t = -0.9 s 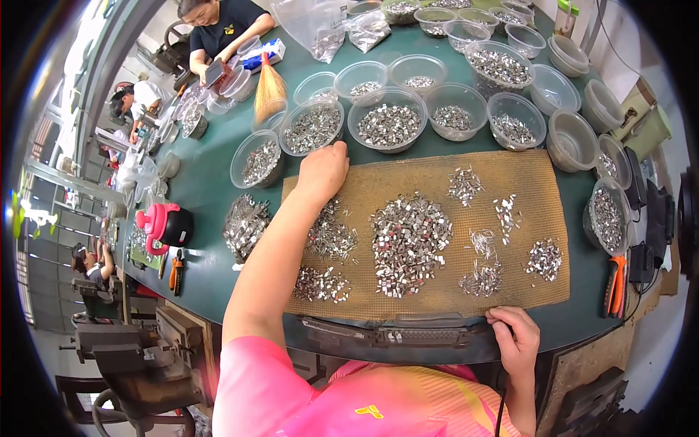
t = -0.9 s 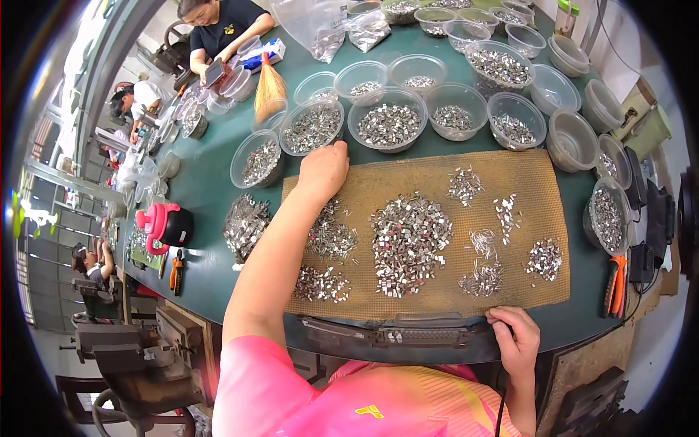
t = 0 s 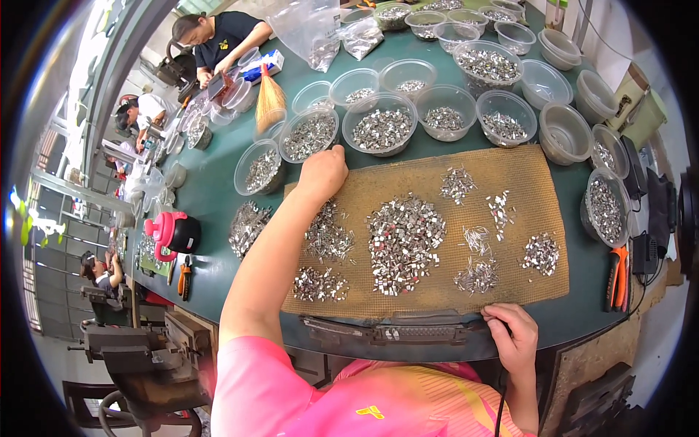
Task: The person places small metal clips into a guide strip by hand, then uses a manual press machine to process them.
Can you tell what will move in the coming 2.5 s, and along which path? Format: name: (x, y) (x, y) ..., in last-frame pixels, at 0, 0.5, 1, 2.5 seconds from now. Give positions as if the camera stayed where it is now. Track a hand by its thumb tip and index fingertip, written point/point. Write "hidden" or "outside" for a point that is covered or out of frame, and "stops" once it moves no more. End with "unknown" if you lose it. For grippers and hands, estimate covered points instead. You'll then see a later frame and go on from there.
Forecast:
left hand: (339, 162)/(334, 160) (337, 167)/(330, 164) (337, 167)/(333, 163) (318, 205)/(322, 192)
right hand: (488, 322)/(488, 310) (487, 324)/(487, 312) (487, 326)/(488, 313) (505, 312)/(499, 303)

